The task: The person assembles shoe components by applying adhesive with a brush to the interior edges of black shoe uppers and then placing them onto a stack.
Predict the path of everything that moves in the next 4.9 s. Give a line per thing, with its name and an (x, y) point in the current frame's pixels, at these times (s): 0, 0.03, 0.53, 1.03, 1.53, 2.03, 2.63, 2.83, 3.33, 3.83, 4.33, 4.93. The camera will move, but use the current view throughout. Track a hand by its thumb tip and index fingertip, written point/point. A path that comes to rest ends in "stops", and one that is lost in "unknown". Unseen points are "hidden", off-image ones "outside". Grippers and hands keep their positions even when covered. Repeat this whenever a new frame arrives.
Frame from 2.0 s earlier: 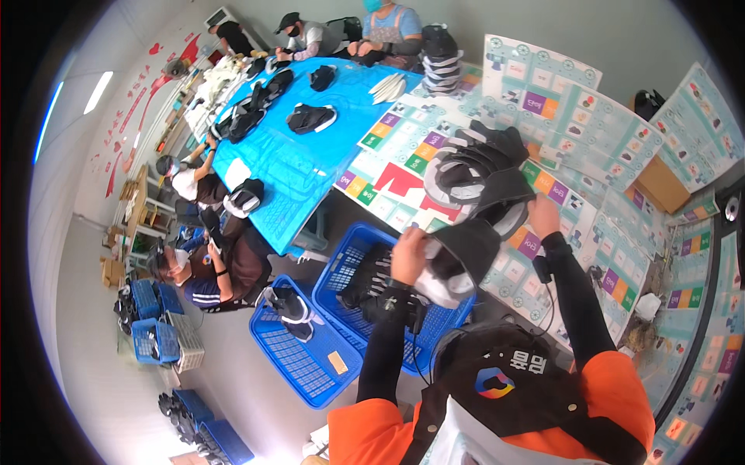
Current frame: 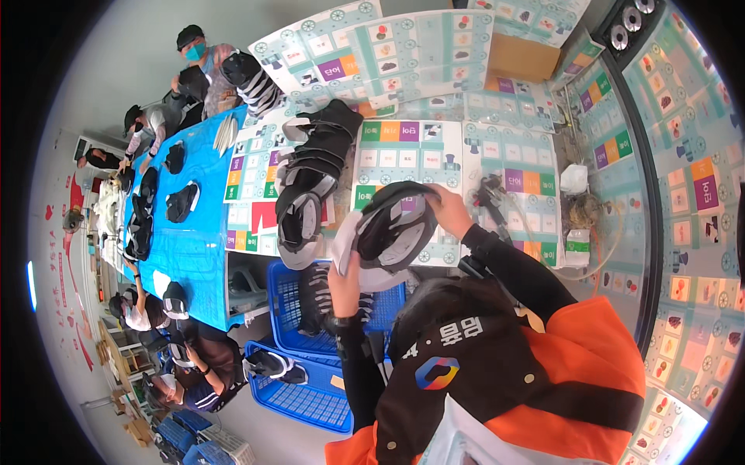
black shoe upper with grey lining: (390, 232) (389, 233) (426, 202) (428, 201) (428, 201) (427, 203) (427, 204) (427, 204) (429, 203) (428, 203) (409, 206) (141, 222)
glue spray gun with hoses: (490, 198) (490, 198) (488, 194) (455, 214) (454, 214) (453, 212) (455, 216) (452, 222) (453, 216) (460, 209) (470, 218) (478, 194)
left hand: (355, 255)/(342, 241) (354, 250)/(347, 242) (416, 206)/(410, 196) (416, 199)/(409, 192) (418, 201)/(409, 194) (414, 204)/(407, 198) (415, 206)/(408, 196) (415, 205)/(408, 197) (417, 203)/(409, 195) (417, 203)/(411, 196) (388, 213)/(376, 222) (295, 229)/(271, 216)
right hand: (426, 203)/(421, 185) (426, 207)/(423, 189) (488, 209)/(493, 195) (456, 227)/(455, 225) (458, 221)/(456, 220) (456, 222)/(452, 221) (456, 227)/(453, 225) (456, 229)/(453, 229) (458, 224)/(455, 223) (464, 222)/(464, 218) (469, 226)/(465, 217) (485, 213)/(482, 205)

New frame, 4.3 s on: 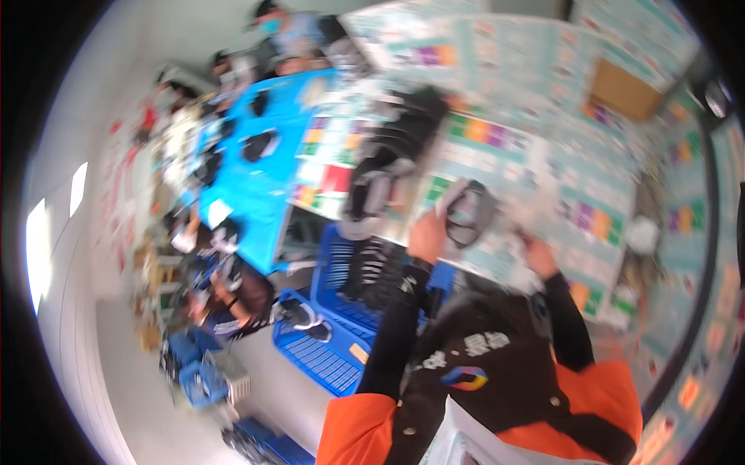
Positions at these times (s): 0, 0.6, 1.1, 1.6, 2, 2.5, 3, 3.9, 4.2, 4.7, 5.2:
black shoe upper with grey lining: (466, 213) (197, 173) (197, 173) (197, 173) hidden hidden hidden hidden hidden hidden hidden
black shoe upper with grey lining: (368, 200) (352, 192) (395, 225) (449, 262) (448, 260) (443, 249) (445, 213) (489, 214) stops
glue spray gun with hoses: (524, 238) (538, 217) (538, 222) (538, 222) (538, 222) (538, 222) (540, 213) (512, 238) (510, 242) (510, 236) (504, 238)
left hand: (444, 214)/(431, 219) (350, 207)/(329, 190) (368, 229)/(365, 217) (435, 241)/(432, 229) (433, 232)/(433, 235) (426, 213)/(409, 196) (431, 219)/(426, 194) (479, 215)/(471, 204) (483, 217)/(475, 206) (475, 218)/(467, 209) (471, 221)/(464, 210)
right hand: (521, 246)/(520, 235) (539, 238)/(538, 229) (449, 229)/(449, 205) (466, 232)/(468, 229) (464, 228)/(464, 232) (469, 201)/(450, 187) (529, 215)/(532, 199) (513, 250)/(508, 237) (512, 254)/(510, 242) (510, 246)/(508, 242) (508, 243)/(506, 239)

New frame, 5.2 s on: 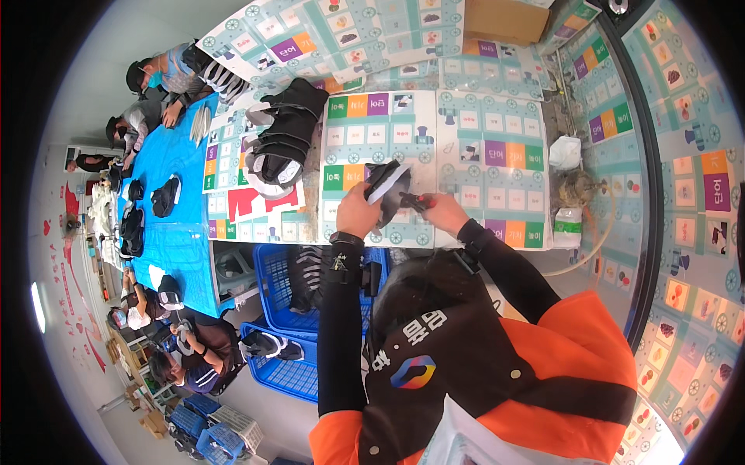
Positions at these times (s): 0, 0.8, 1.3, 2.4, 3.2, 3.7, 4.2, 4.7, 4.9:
black shoe upper with grey lining: (389, 188) (385, 190) (389, 189) (392, 186) (146, 241) (134, 228) stops
black shoe upper with grey lining: (275, 167) (275, 167) (275, 167) (275, 167) (275, 167) (275, 163) (287, 210) (360, 244) (364, 243)
glue spray gun with hoses: (417, 202) (417, 208) (422, 203) (424, 209) (468, 176) stops
left hand: (376, 197)/(367, 188) (374, 199)/(365, 190) (377, 197)/(368, 187) (381, 191)/(372, 181) (187, 270)/(190, 255) (283, 166)/(275, 148) (275, 197)/(270, 186) (340, 239)/(334, 235) (340, 235)/(339, 234)
right hand: (424, 206)/(422, 203) (423, 216)/(420, 213) (427, 213)/(426, 210) (431, 216)/(430, 212) (471, 178)/(469, 166) (478, 211)/(478, 202) (409, 217)/(411, 202) (361, 224)/(360, 219) (364, 221)/(364, 218)

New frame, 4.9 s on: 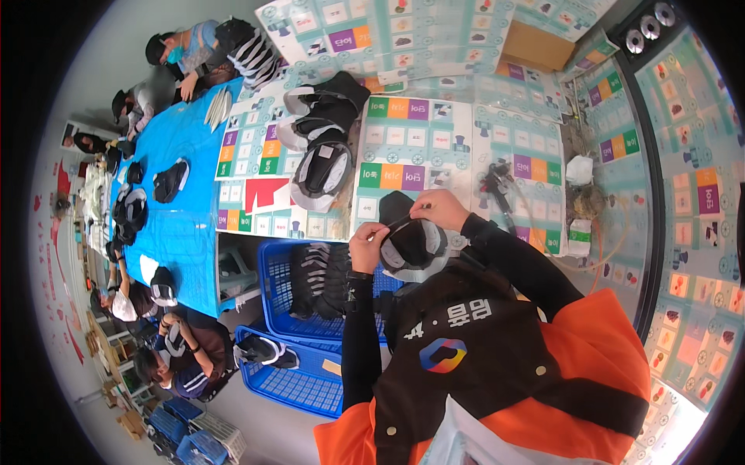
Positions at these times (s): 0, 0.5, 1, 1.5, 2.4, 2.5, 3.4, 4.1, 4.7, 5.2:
black shoe upper with grey lining: (410, 238) (411, 231) (412, 207) (440, 178) (452, 183) stops
glue spray gun with hoses: (497, 186) (497, 186) (497, 186) (498, 179) (479, 204) (477, 205) (480, 201) (473, 203) (473, 209) (477, 201)
left hand: (385, 228)/(383, 227) (383, 198)/(388, 203) (386, 208)/(377, 196) (429, 179)/(428, 162) (450, 179)/(447, 172) (450, 180)/(447, 172) (449, 183)/(446, 174) (451, 183)/(439, 178) stops
right hand: (415, 215)/(415, 213) (419, 207)/(407, 188) (455, 191)/(453, 171) (494, 195)/(502, 184) (479, 215)/(476, 213) stops

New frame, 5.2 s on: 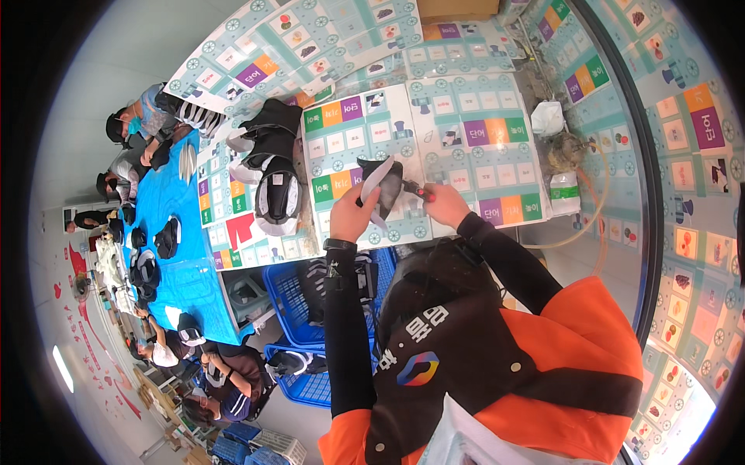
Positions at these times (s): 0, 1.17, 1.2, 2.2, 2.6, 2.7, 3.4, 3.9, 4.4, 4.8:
black shoe upper with grey lining: (382, 186) (382, 184) (382, 184) (380, 181) (360, 205) (337, 227) hidden hidden hidden hidden
glue spray gun with hoses: (419, 192) (419, 200) (418, 201) (415, 206) (454, 173) (463, 154) (453, 162) stops
glue-crusted container lid with tube: hidden hidden hidden hidden hidden hidden (561, 149) (575, 154) (584, 148) (602, 159)
left hand: (377, 191)/(368, 186) (378, 185)/(370, 183) (378, 185)/(369, 183) (377, 185)/(370, 183) (337, 224)/(336, 225) (310, 256)/(312, 256) (316, 207)/(314, 199) (338, 241)/(341, 234) (351, 251)/(354, 247) (385, 229)/(388, 226)
right hand: (428, 201)/(427, 199) (427, 206)/(426, 204) (426, 207)/(425, 206) (424, 215)/(422, 211) (454, 180)/(455, 173) (467, 173)/(467, 151) (490, 198)/(493, 191) (571, 145)/(582, 148) (573, 144)/(578, 153) (596, 163)/(595, 168)

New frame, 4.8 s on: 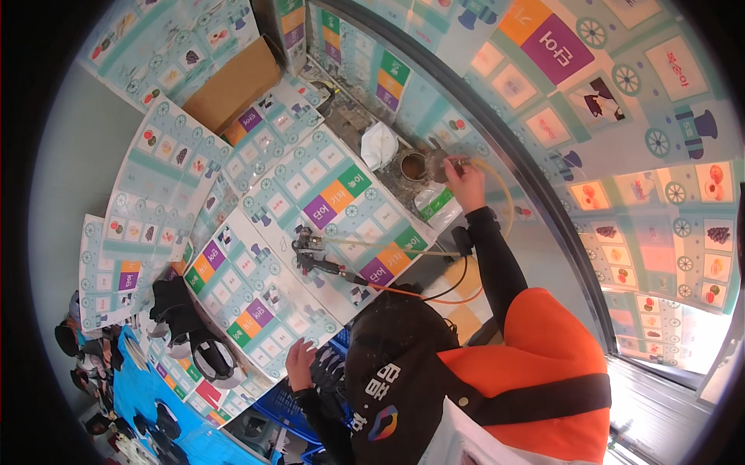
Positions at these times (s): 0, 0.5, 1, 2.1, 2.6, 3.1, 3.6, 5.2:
black shoe upper with grey lining: (215, 358) (215, 358) (215, 358) (290, 342) (300, 347) (290, 350) (262, 322) (276, 309)
glue spray gun with hoses: (314, 257) (314, 257) (314, 257) (314, 257) (314, 257) (314, 257) (308, 249) (293, 311)
glue-crusted container lid with tube: (443, 164) (422, 163) (438, 157) hidden hidden (406, 171) stops
left hand: (301, 345)/(303, 339) (304, 351)/(306, 345) (307, 340)/(307, 329) (294, 364)/(288, 361) (291, 361)/(288, 359) (246, 353)/(246, 343) (248, 354)/(236, 347) (262, 330)/(252, 322)
right hand: (446, 163)/(448, 166) (419, 163)/(427, 164) (435, 158)/(444, 156) (282, 334)/(266, 330) (294, 336)/(292, 333) (260, 345)/(245, 342) (321, 269)/(314, 251) (303, 307)/(303, 304)

